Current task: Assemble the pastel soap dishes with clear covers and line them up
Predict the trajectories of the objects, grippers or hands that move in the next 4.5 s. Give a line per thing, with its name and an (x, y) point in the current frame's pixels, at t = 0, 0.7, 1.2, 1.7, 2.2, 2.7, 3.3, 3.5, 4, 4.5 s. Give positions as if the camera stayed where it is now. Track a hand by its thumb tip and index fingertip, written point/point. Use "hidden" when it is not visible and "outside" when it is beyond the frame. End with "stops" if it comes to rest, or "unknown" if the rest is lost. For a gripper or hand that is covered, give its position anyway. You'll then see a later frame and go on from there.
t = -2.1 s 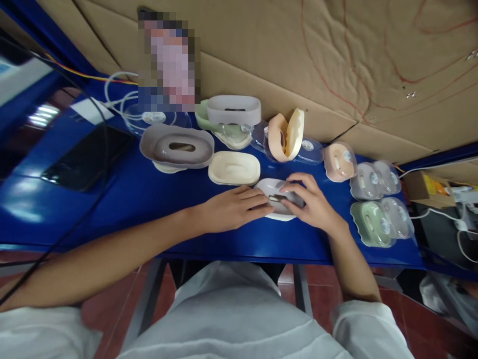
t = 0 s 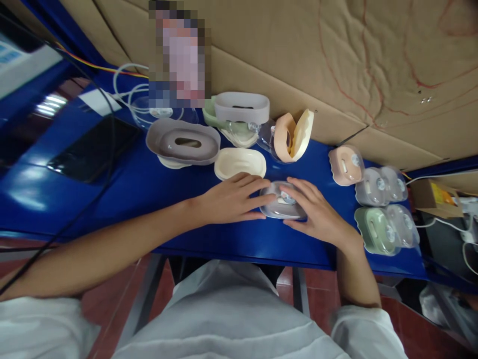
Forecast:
lavender soap dish with cream base: (282, 201) (321, 175) stops
clear cover with sticker: (283, 198) (324, 172) stops
cream soap dish base: (240, 164) (261, 173) (254, 185) (246, 195) (252, 198) (254, 192) (258, 187) stops
lavender slotted soap tray: (184, 143) (181, 136) (236, 141) (258, 176) (262, 177) (256, 184) (259, 184) (259, 184) (258, 181) (256, 181)
cream soap dish base: (302, 133) (302, 133) (302, 133) (302, 133) (302, 133) (302, 133) (303, 133) (306, 129) (291, 143) (306, 137)
left hand: (264, 215)/(273, 198) (225, 164)/(232, 154) (232, 151)/(224, 136) (251, 185)/(251, 164) (253, 179)/(248, 159) (239, 178)/(244, 165) (242, 178)/(250, 166) (243, 179)/(251, 167) (241, 175)/(249, 164) (249, 178)/(253, 163)
right hand: (286, 219)/(280, 187) (273, 209)/(262, 191) (269, 212)/(270, 185) (276, 202)/(267, 192) (282, 198)/(276, 192) (271, 205)/(264, 198) (301, 149)/(307, 141) (304, 143)/(306, 144) (297, 173)/(297, 166) (302, 167)/(302, 150)

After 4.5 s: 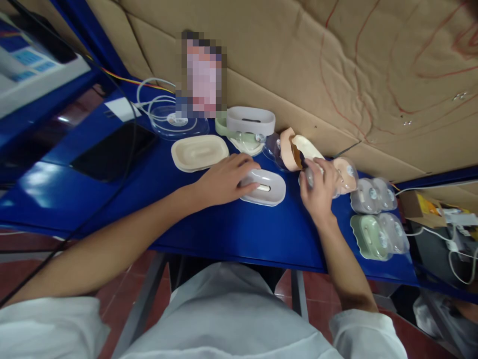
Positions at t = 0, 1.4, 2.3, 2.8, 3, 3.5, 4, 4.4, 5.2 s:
lavender slotted soap tray: (263, 186) (265, 195) (265, 197) (267, 194) (264, 195) (322, 220) (337, 212) stops
clear cover with sticker: (273, 149) (267, 192) (266, 194) (268, 191) (266, 192) (324, 218) (339, 210) stops
peach slotted soap tray: (291, 151) (291, 151) (291, 151) (291, 151) (291, 151) (291, 151) (296, 157) (303, 173) (260, 164)
cream soap dish base: (308, 150) (322, 160) stops
clear cover with sticker: hidden hidden hidden hidden hidden hidden hidden (285, 148) (279, 178)
left hand: (257, 184)/(260, 170) (262, 213)/(272, 174) (252, 209)/(270, 177) (257, 210)/(270, 175) (257, 210)/(270, 175) (257, 210)/(272, 189) (256, 194)/(267, 183) (257, 191)/(268, 172) (258, 181)/(255, 165)
right hand: (304, 175)/(304, 160) (260, 212)/(257, 190) (280, 205)/(274, 179) (280, 208)/(284, 173) (265, 215)/(263, 184) (323, 235)/(333, 205) (287, 175)/(281, 172) (318, 181)/(311, 177) (277, 195)/(272, 195)

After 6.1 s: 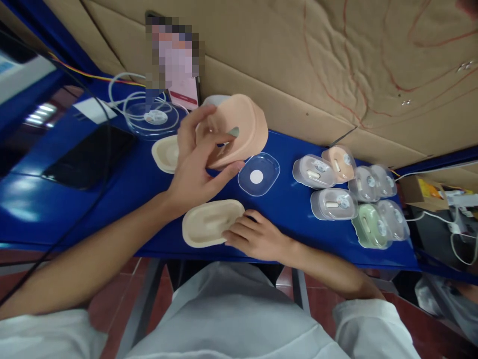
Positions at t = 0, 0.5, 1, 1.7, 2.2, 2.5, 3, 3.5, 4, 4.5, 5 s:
peach slotted soap tray: (233, 132) (243, 170) (250, 176) (255, 179) (253, 181) (243, 171) (251, 174) (255, 177) stops
cream soap dish base: (213, 222) (247, 200) (257, 195) (254, 196) (253, 196) (243, 181) hidden hidden hidden hidden hidden
clear cover with sticker: (258, 175) (258, 175) (258, 175) (258, 175) (258, 175) (279, 153) (256, 171) stops
left hand: (242, 165)/(236, 141) (247, 189)/(242, 175) (250, 195)/(253, 177) (247, 197)/(261, 178) (246, 200)/(259, 176) (240, 189)/(249, 156) (247, 192)/(252, 159) (254, 198)/(257, 162) stops
right hand: (227, 242)/(224, 236) (264, 192)/(255, 189) (273, 185)/(274, 179) (260, 198)/(252, 182) (271, 185)/(260, 171) (284, 172)/(280, 169) (285, 174)/(286, 156) (263, 190)/(265, 167) (259, 195)/(255, 171) (263, 195)/(252, 179) (259, 195)/(251, 177)

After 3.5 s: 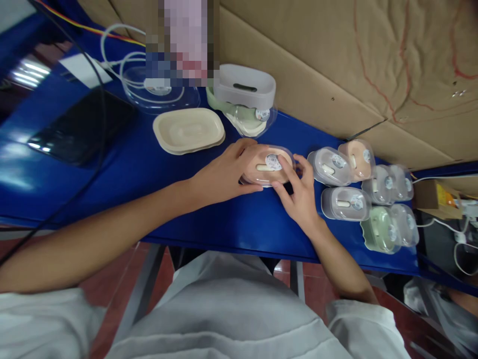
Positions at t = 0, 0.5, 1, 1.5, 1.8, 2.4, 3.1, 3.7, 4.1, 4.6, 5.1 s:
peach slotted soap tray: (266, 167) (264, 167) (266, 166) (266, 165) (288, 148) (293, 146) stops
clear cover with sticker: (269, 164) (266, 165) (267, 165) (268, 164) (289, 146) (294, 143) stops
lavender slotted soap tray: (244, 87) (244, 87) (244, 87) (244, 87) (244, 87) (246, 88) (249, 178) (234, 177) (235, 178) (239, 183) (237, 191)
cream soap dish base: (189, 131) (189, 131) (189, 131) (189, 131) (189, 131) (189, 131) (189, 132) (233, 186) (234, 186) (241, 192) hidden
clear cover with sticker: (161, 87) (161, 87) (161, 87) (161, 87) (161, 87) (161, 87) (161, 87) (161, 87) (161, 87) (174, 103) (236, 188)
left hand: (263, 190)/(272, 151) (260, 191)/(268, 146) (255, 189)/(268, 150) (260, 189)/(271, 148) (250, 158)/(254, 138) (232, 124)/(239, 87) (207, 178)/(210, 153) (218, 202)/(225, 184) (223, 205)/(222, 188) (183, 128)/(180, 101) (224, 199)/(231, 188)
right hand: (274, 182)/(279, 157) (269, 187)/(269, 160) (272, 186)/(264, 169) (268, 187)/(261, 166) (293, 171)/(297, 145) (265, 191)/(255, 176) (261, 201)/(253, 193) (251, 202)/(237, 194) (256, 201)/(238, 196) (256, 206)/(251, 183) (254, 207)/(264, 174)

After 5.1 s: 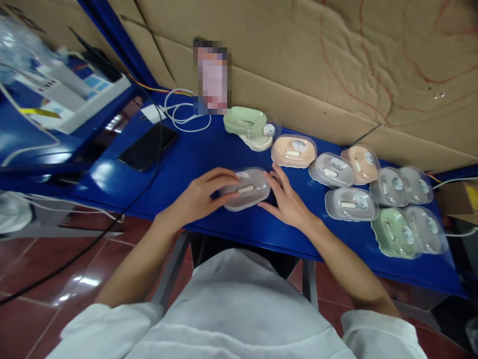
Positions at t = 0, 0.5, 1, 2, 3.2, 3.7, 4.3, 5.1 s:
lavender slotted soap tray: (246, 189) (244, 189) (245, 188) (246, 190) (242, 190) (244, 192) (342, 142) (335, 148)
clear cover with sticker: (244, 185) (244, 186) (245, 185) (245, 187) (241, 188) (244, 189) (344, 139) (336, 145)
left hand: (234, 191)/(239, 184) (239, 211)/(250, 202) (239, 206)/(247, 190) (242, 212)/(243, 186) (240, 212)/(238, 190) (241, 212)/(238, 189) (281, 170)/(289, 152) (261, 152)/(267, 136)
right hand: (260, 203)/(264, 172) (262, 202)/(254, 179) (265, 198)/(258, 175) (264, 201)/(252, 183) (262, 200)/(250, 181) (260, 206)/(252, 182) (342, 154)/(359, 134) (341, 157)/(345, 142)

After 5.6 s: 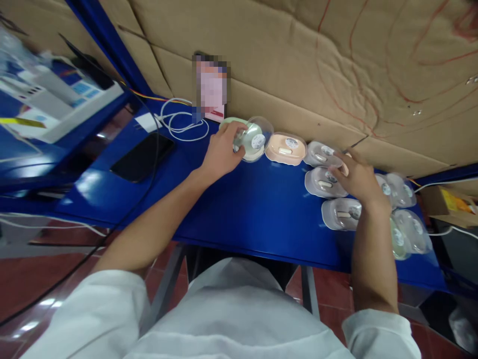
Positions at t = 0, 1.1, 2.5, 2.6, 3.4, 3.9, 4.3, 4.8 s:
green slotted soap tray: (235, 128) (249, 138) (250, 145) (250, 163) (249, 175) (247, 175) (263, 182) (271, 186)
cream soap dish base: (253, 153) (253, 153) (253, 153) (253, 153) (254, 186) (250, 180) (267, 186) hidden
clear cover with sticker: (253, 139) (285, 181) (286, 179) (285, 180) (289, 181) (287, 181) (270, 180) (273, 183)
left hand: (242, 147)/(247, 130) (246, 154)/(255, 142) (250, 155)/(250, 150) (253, 168)/(251, 163) (259, 191)/(270, 166) (238, 190)/(249, 155) (257, 198)/(267, 160) (264, 201)/(279, 166)
right hand: (331, 168)/(332, 153) (281, 198)/(269, 181) (273, 199)/(266, 188) (273, 200)/(265, 188) (275, 196)/(267, 176) (279, 193)/(284, 171) (279, 191)/(278, 171) (270, 203)/(269, 178)

